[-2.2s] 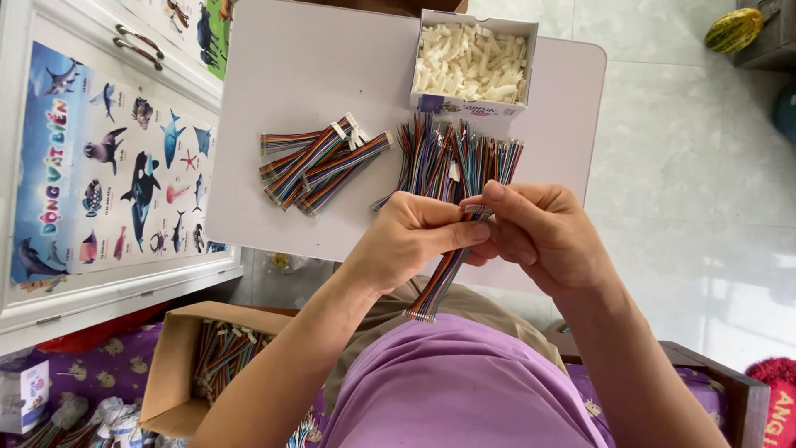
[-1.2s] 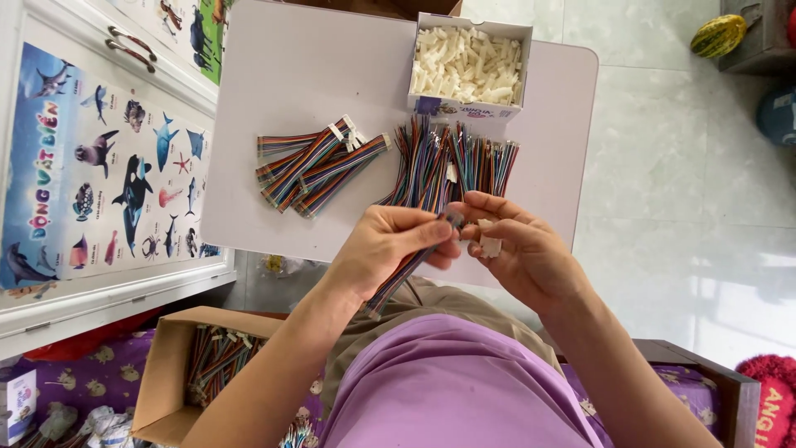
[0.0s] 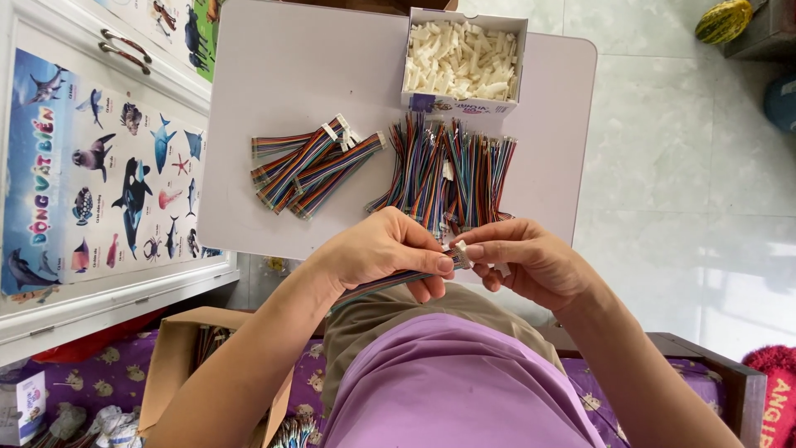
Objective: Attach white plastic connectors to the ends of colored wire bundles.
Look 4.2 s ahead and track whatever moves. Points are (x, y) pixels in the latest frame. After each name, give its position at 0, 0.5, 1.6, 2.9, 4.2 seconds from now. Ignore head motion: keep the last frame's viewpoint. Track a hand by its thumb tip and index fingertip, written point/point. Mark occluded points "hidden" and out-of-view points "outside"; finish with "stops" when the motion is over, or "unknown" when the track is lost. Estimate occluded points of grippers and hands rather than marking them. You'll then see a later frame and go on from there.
rainbow ribbon wire bundle: (398, 277) (391, 277) (418, 265) hidden (333, 185)
white plastic connector: (461, 254) (464, 250) (456, 244) hidden (373, 163)
left hand: (448, 262)/(447, 273) (450, 260)/(452, 266) (443, 253)/(446, 262) (397, 178)/(388, 148) (455, 235)/(453, 234)
right hand: (477, 249)/(464, 244) (477, 247)/(463, 240) (463, 244)/(458, 242) (470, 230)/(501, 226) (480, 216)/(494, 210)

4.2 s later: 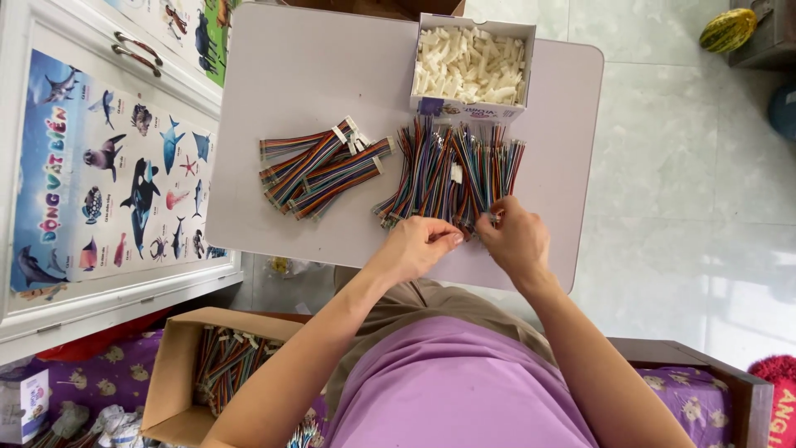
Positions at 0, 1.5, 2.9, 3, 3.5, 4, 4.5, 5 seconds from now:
rainbow ribbon wire bundle: hidden (464, 268) (438, 283) (440, 283) (412, 283) (410, 285) stops
left hand: (458, 235)/(456, 234) (487, 217)/(499, 218) (465, 259)/(476, 263) (467, 264)/(476, 268) (461, 272)/(458, 284) (461, 271)/(460, 282) (458, 263)/(459, 272) (458, 268)/(458, 279)
right hand: (483, 216)/(497, 210) (529, 202)/(501, 208) (493, 259)/(483, 249) (486, 262)/(468, 243) (497, 260)/(480, 253) (493, 257)/(476, 251) stops

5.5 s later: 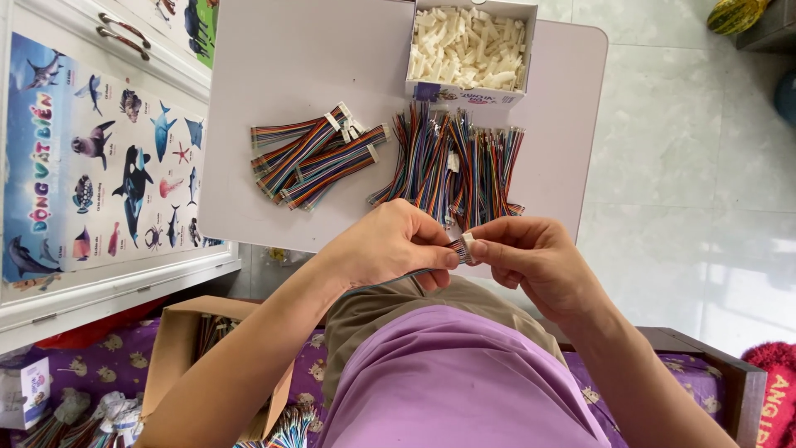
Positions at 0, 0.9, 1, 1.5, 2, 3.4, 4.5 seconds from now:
rainbow ribbon wire bundle: (417, 265) (430, 251) (433, 249) (432, 235) (346, 147) (328, 163) (328, 163)
rainbow ribbon wire bundle: hidden hidden hidden hidden hidden (449, 187) (452, 268)
white plastic connector: (469, 246) (457, 244) (455, 243) (460, 227) (360, 128) (368, 128) (368, 128)
left hand: (457, 260)/(455, 265) (450, 254)/(450, 267) (449, 248)/(448, 261) (451, 240)/(440, 250) (357, 144)/(344, 120) (451, 166)/(465, 167) (486, 219)/(496, 229)
right hand: (478, 245)/(470, 242) (466, 251)/(461, 243) (462, 248)/(457, 241) (466, 232)/(459, 226) (484, 251)/(519, 242) (475, 256)/(461, 271) (516, 180)/(482, 200)

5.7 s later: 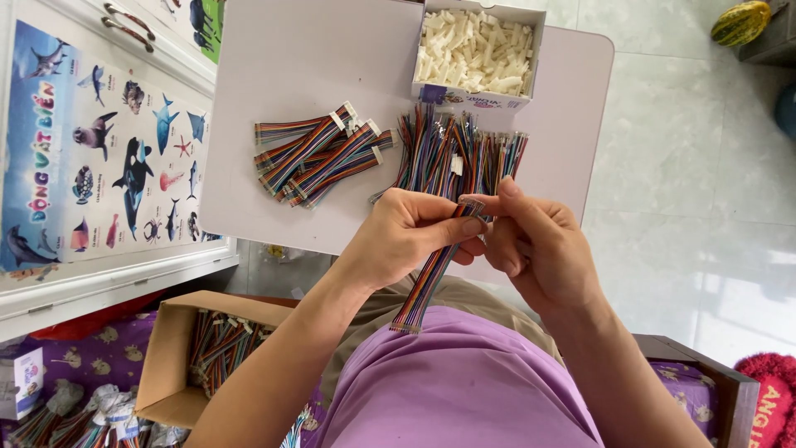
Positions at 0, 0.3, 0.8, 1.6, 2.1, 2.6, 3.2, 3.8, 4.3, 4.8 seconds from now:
rainbow ribbon wire bundle: (434, 266) (431, 274) (425, 264) (419, 278) (432, 267) (403, 268) (394, 266) (411, 260) (430, 240) (418, 252)
left hand: (472, 221)/(483, 225) (472, 224)/(482, 230) (464, 213)/(475, 223) (454, 251)/(463, 257) (453, 253)/(467, 251) (452, 247)/(453, 260) (452, 245)/(453, 255) (448, 248)/(443, 258) (447, 235)/(446, 249) (448, 240)/(443, 253)
right hand: (515, 185)/(474, 205) (503, 191)/(470, 210) (485, 194)/(469, 200) (485, 226)/(461, 211) (472, 244)/(457, 242) (488, 236)/(474, 230) (480, 233)/(466, 228) (460, 240)/(455, 240) (465, 230)/(458, 226) (463, 234)/(455, 233)

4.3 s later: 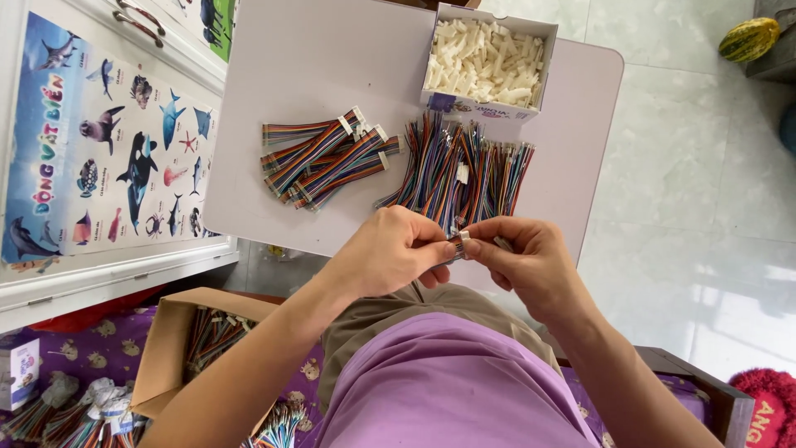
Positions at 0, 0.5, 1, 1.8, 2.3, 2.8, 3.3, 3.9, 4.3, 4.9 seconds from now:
rainbow ribbon wire bundle: (435, 253) (422, 265) (430, 257) (427, 237) (427, 241) (358, 147) (343, 165) stops
rainbow ribbon wire bundle: hidden hidden hidden hidden hidden (501, 208) (452, 200) (458, 205) (454, 196) (460, 194)
white plastic connector: (464, 243) (460, 250) (458, 244) (456, 231) (452, 235) (382, 131) stops
left hand: (452, 248)/(450, 262) (453, 253)/(447, 266) (444, 244)/(438, 252) (446, 247)/(433, 260) (443, 250)/(437, 259) (375, 148)/(356, 121) (445, 234)/(437, 253) (463, 250)/(475, 245) (462, 214)/(477, 209) (468, 232)/(476, 230)
right hand: (469, 243)/(463, 238) (467, 247)/(460, 245) (469, 241)/(458, 239) (466, 233)/(457, 228) (458, 235)/(451, 231) (505, 209)/(494, 220) (461, 236)/(454, 246) (465, 265)/(458, 272) (464, 262)/(451, 269) (460, 259)/(448, 265)

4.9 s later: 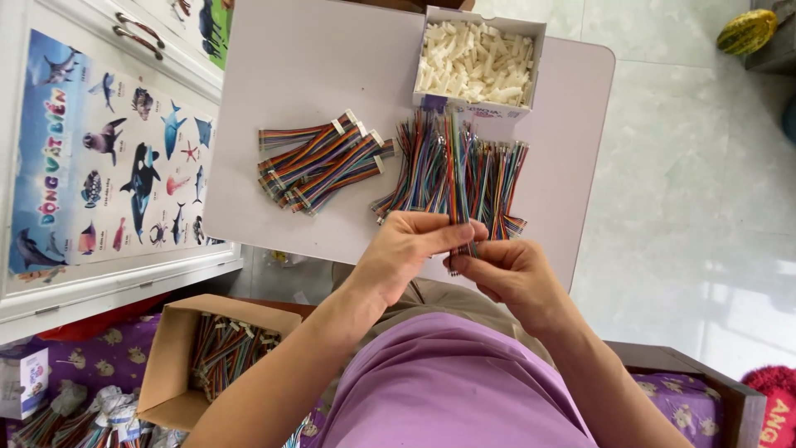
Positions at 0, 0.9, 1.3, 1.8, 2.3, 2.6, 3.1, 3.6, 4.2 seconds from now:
rainbow ribbon wire bundle: (458, 195) (441, 285) (423, 270) (428, 293) (409, 278) (406, 281) (405, 278) (403, 278) (428, 275)
white plastic connector: hidden hidden (508, 240) (475, 240) (477, 254) (479, 250) (479, 253) (477, 254) (462, 263)
left hand: (467, 232)/(475, 230) (472, 248)/(480, 253) (455, 221)/(469, 226) (469, 264)/(480, 269) (464, 260)/(460, 273) (460, 265)/(457, 275) (462, 262)/(456, 275) (462, 263)/(455, 274) (457, 272)/(448, 281)
right hand: (460, 260)/(449, 266) (482, 209)/(459, 219) (516, 200)/(484, 188) (494, 239)/(476, 227) (495, 250)/(477, 240) (493, 249)/(482, 240) (493, 251)/(480, 246) (490, 251)/(480, 246) (464, 272)/(462, 270)

